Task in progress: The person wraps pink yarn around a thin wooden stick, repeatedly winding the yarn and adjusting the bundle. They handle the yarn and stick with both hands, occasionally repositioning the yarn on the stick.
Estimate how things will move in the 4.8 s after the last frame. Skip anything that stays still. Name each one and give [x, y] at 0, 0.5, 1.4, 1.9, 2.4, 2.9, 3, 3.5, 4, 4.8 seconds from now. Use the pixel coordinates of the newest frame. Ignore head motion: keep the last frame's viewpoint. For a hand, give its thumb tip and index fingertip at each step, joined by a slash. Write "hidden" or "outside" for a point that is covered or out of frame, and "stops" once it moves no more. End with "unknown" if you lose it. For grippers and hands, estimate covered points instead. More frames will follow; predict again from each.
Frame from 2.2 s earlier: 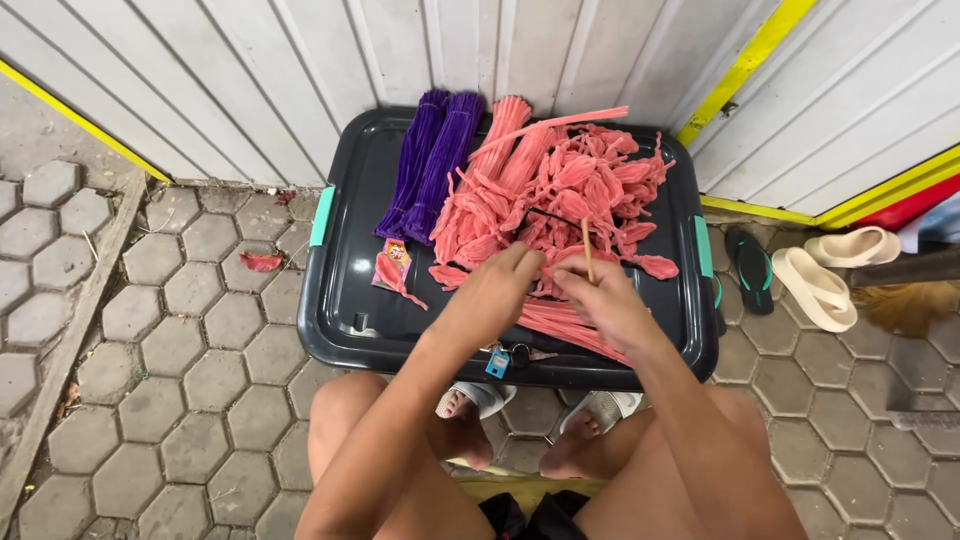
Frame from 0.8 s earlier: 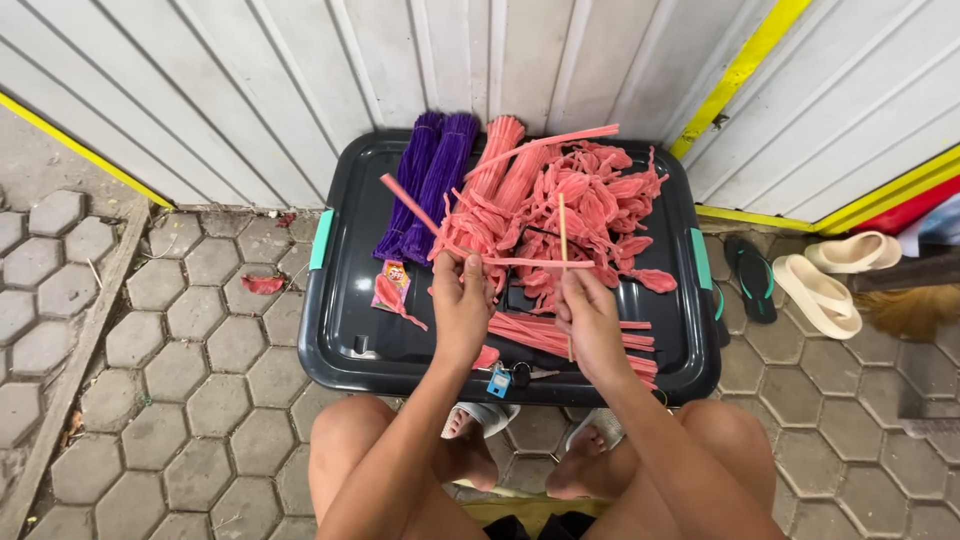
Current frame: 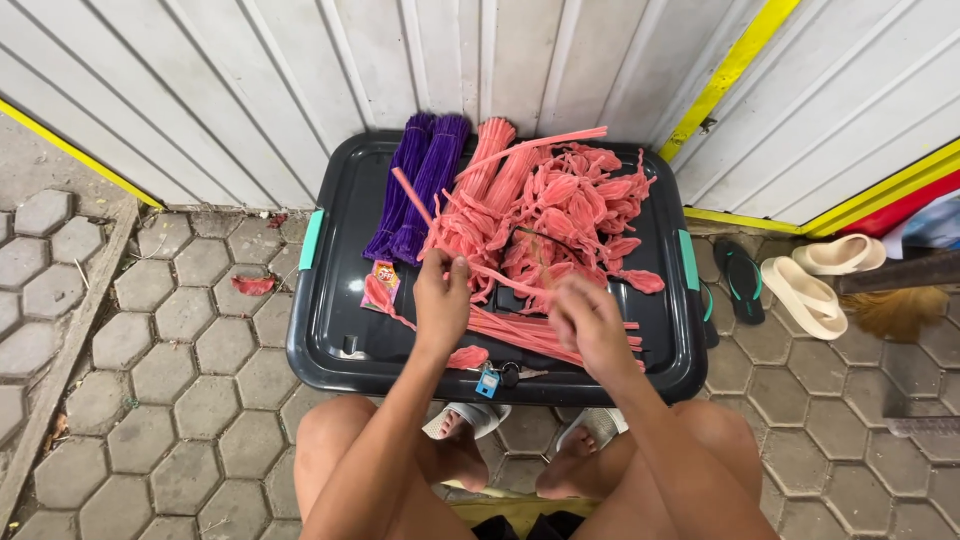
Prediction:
thin wooden stick: [555, 293] [587, 258] [568, 274] [557, 282] hidden hidden hidden [540, 294] [547, 293] [555, 298]
small bunch of pink fuzzy yarn strands: [462, 262] [497, 277] [538, 317] [523, 259] [553, 269] [559, 342] [576, 289] [500, 248] [487, 252] [486, 256]
left hand: [458, 260]/[461, 268] [489, 279]/[487, 293] [544, 309]/[542, 307] [522, 283]/[521, 289] [515, 297]/[507, 301] [526, 348]/[528, 354] [533, 299]/[533, 302] [520, 285]/[521, 283] stops
right hand: [561, 285]/[550, 314] [588, 258]/[570, 282] [541, 352]/[541, 359] [559, 294]/[553, 312] [541, 311]/[546, 327] [561, 348]/[548, 363] [551, 298]/[552, 325] [541, 299]/[535, 312] [544, 292]/[544, 286] [547, 295]/[545, 293]

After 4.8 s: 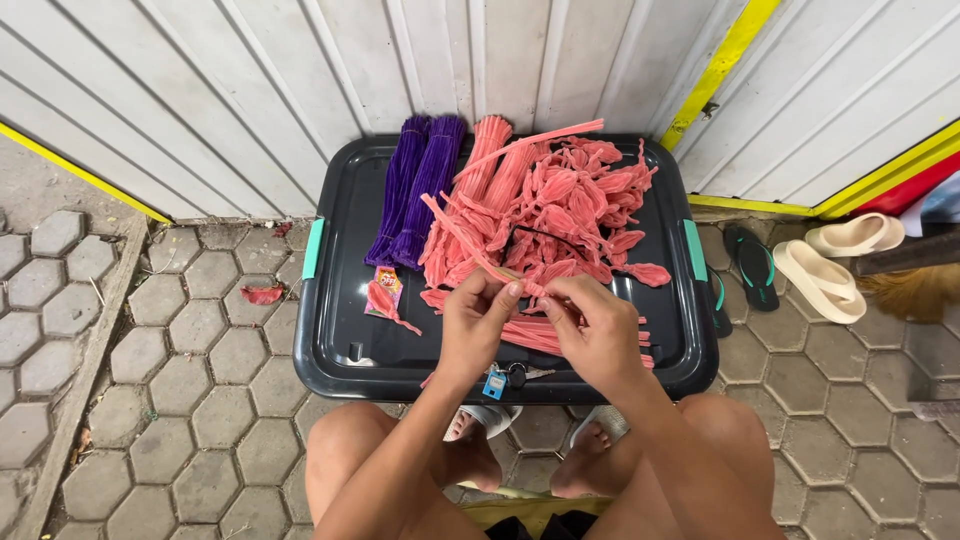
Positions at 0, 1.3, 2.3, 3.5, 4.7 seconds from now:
thin wooden stick: [555, 299] [614, 281] [596, 314] [588, 308] [543, 301]
small bunch of pink fuzzy yarn strands: [483, 260] [551, 296] [543, 308] [552, 300] [546, 271]
left hand: [520, 284]/[523, 284] [537, 312]/[532, 315] [531, 321]/[532, 322] [536, 303]/[542, 307] [520, 285]/[518, 290]
right hand: [546, 296]/[543, 294] [581, 276]/[581, 278] [550, 312]/[553, 310] [559, 305]/[553, 301] [528, 302]/[529, 300]

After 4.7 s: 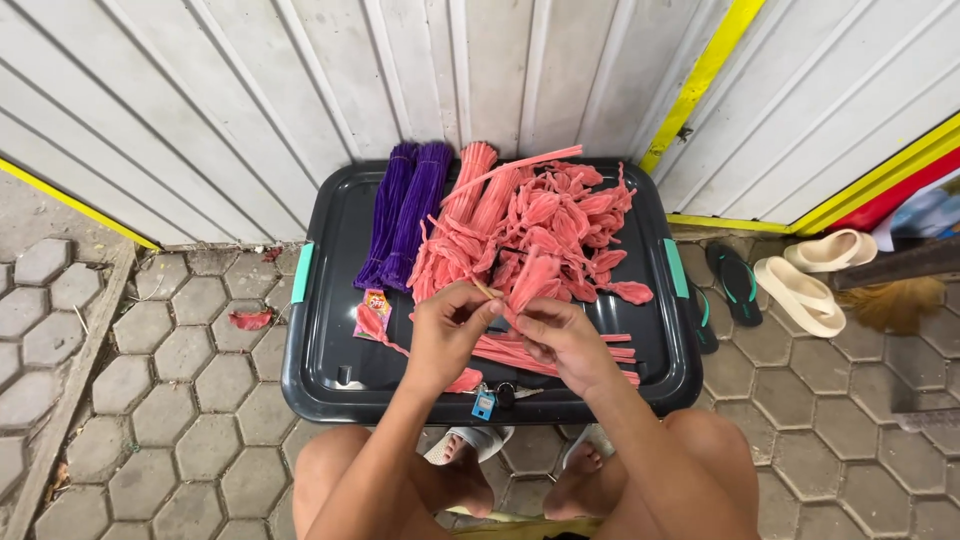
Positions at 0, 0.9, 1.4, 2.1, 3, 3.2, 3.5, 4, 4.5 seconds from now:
thin wooden stick: [528, 318] [539, 308] [546, 316] [544, 267] [518, 241] [535, 249] [532, 251] [531, 256] [550, 276]
small bunch of pink fuzzy yarn strands: [530, 289] [494, 324] [525, 338] [529, 327] [520, 300] [525, 298] [526, 295] [528, 299] [540, 330]
left hand: [505, 303]/[503, 307] [482, 296]/[486, 295] [515, 321]/[513, 309] [504, 312]/[505, 315] [492, 297]/[494, 305] [507, 304]/[504, 306] [511, 307]/[507, 308] [506, 300]/[504, 303] [526, 324]/[515, 342]
right hand: [513, 320]/[515, 317] [523, 306]/[508, 292] [526, 317]/[519, 316] [551, 306]/[554, 286] [544, 292]/[540, 285] [548, 287]/[548, 280] [546, 291]/[552, 284] [535, 298]/[531, 296] [542, 324]/[534, 305]

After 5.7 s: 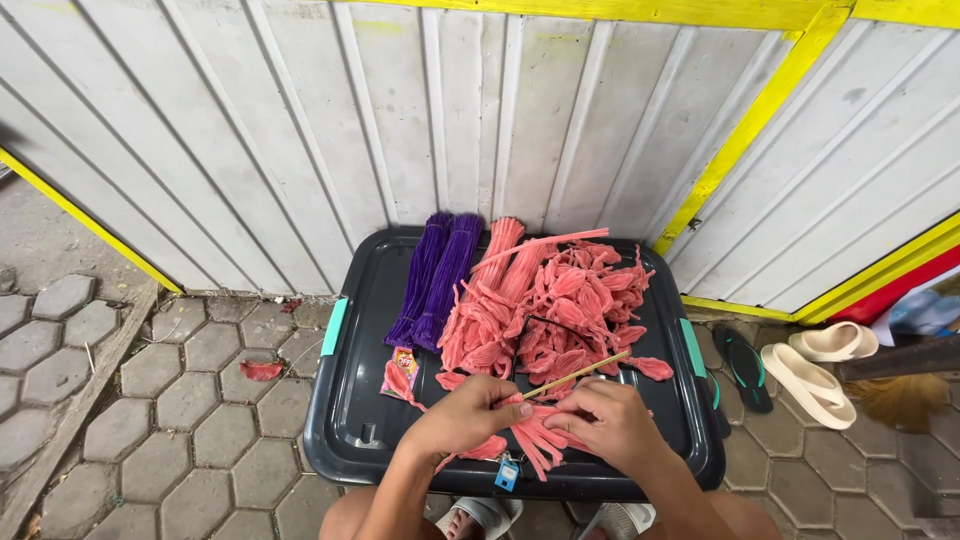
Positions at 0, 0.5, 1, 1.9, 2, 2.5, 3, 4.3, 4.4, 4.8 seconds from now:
thin wooden stick: [573, 376] [535, 334] [555, 344] [564, 346] [558, 342] [550, 340] [512, 303] [473, 287] [476, 289] [513, 301]
small bunch of pink fuzzy yarn strands: [535, 429] [524, 391] [534, 393] [547, 415] [545, 411] [537, 410] [531, 372] [507, 337] [512, 341] [542, 365]
left hand: [535, 407]/[493, 417] [512, 377]/[471, 391] [527, 387]/[497, 400] [541, 390]/[511, 411] [538, 384]/[504, 404] [530, 386]/[503, 408] [517, 355]/[487, 383] [498, 340]/[503, 358] [498, 344]/[500, 362] [525, 355]/[527, 377]
right hand: [546, 421]/[559, 419] [554, 402]/[558, 374] [548, 397]/[551, 385] [559, 400]/[564, 399] [556, 400]/[563, 399] [559, 398]/[559, 390] [542, 388]/[538, 380] [540, 381]/[535, 389] [550, 365]/[545, 374] [555, 369]/[550, 380]

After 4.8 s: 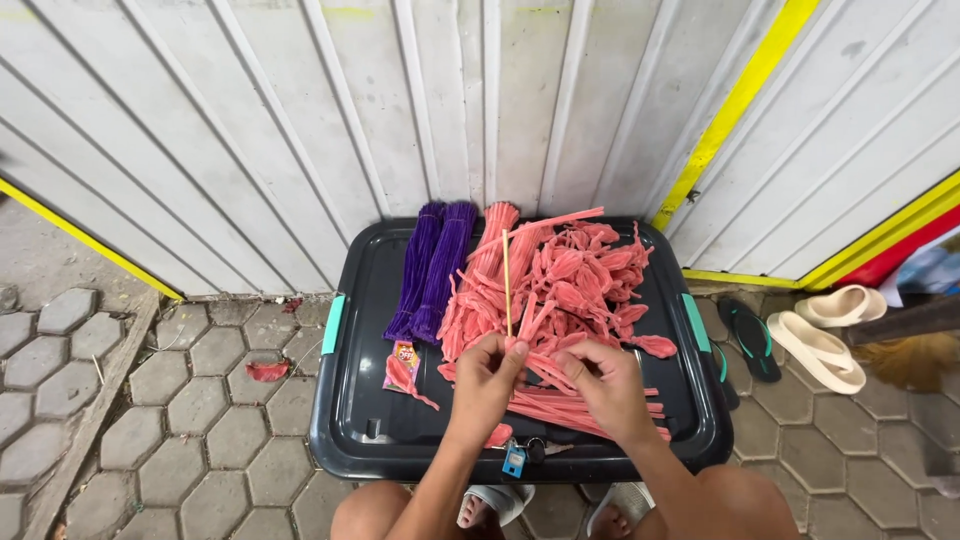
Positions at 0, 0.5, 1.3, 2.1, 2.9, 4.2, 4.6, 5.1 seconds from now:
thin wooden stick: [507, 288] [551, 303] [565, 325] [587, 341] [590, 359] [641, 324] [553, 382] [573, 378]
small bunch of pink fuzzy yarn strands: [540, 351] [551, 373] [556, 371] [554, 391] [545, 362] [534, 362] [528, 332] [525, 334]
left hand: [522, 342]/[526, 364] [534, 355]/[535, 368] [552, 370]/[536, 385] [547, 368]/[542, 391] [546, 380]/[546, 335] [520, 359]/[522, 367] [522, 343]/[519, 339] [527, 343]/[531, 350]
right hand: [553, 355]/[549, 365] [570, 356]/[567, 358] [568, 380]/[590, 402] [604, 334]/[592, 332] [553, 370]/[549, 369] [625, 329]/[623, 324] [520, 379]/[526, 363] [539, 364]/[539, 356]

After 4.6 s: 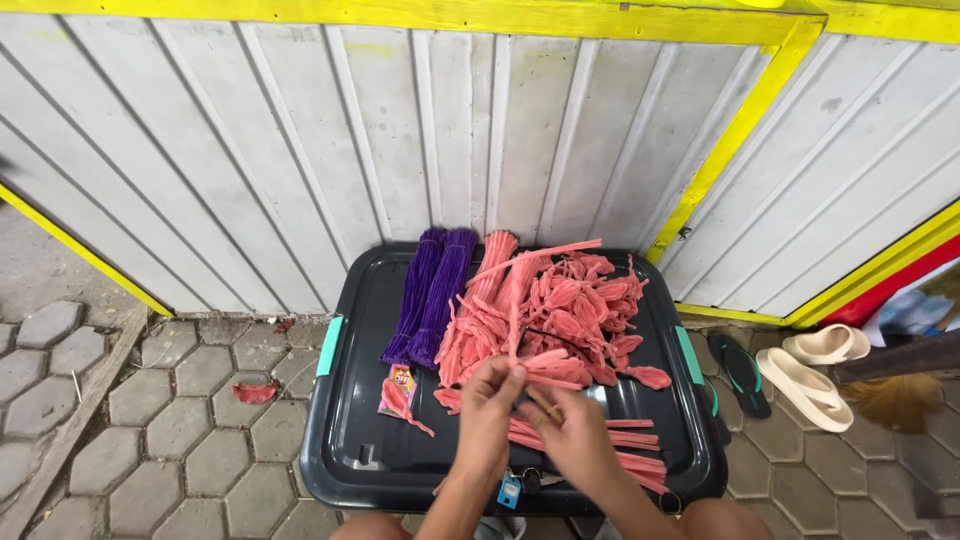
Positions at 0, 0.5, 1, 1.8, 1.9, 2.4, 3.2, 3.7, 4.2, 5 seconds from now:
thin wooden stick: [552, 411] [573, 408] [558, 393] [518, 431] [534, 421] [614, 374] [576, 394] [610, 380] [603, 379] [592, 377]
small bunch of pink fuzzy yarn strands: [528, 360] [525, 362] [518, 353] [461, 323] [458, 324] [532, 344] [545, 350] [564, 373] [555, 377] [556, 365]
left hand: [523, 371]/[519, 367] [528, 371]/[530, 378] [516, 359]/[512, 373] [459, 331]/[455, 333] [456, 329]/[455, 331] [528, 354]/[527, 369] [550, 359]/[570, 348] [570, 388]/[577, 375] [574, 423]/[593, 404] [571, 402]/[576, 411]
right hand: [519, 407]/[525, 392] [539, 393]/[539, 384] [532, 385]/[541, 388] [499, 421]/[510, 438] [514, 406]/[521, 423] [612, 328]/[591, 342] [547, 365]/[559, 393] [570, 356]/[571, 359] [560, 365]/[563, 363] [552, 367]/[545, 368]

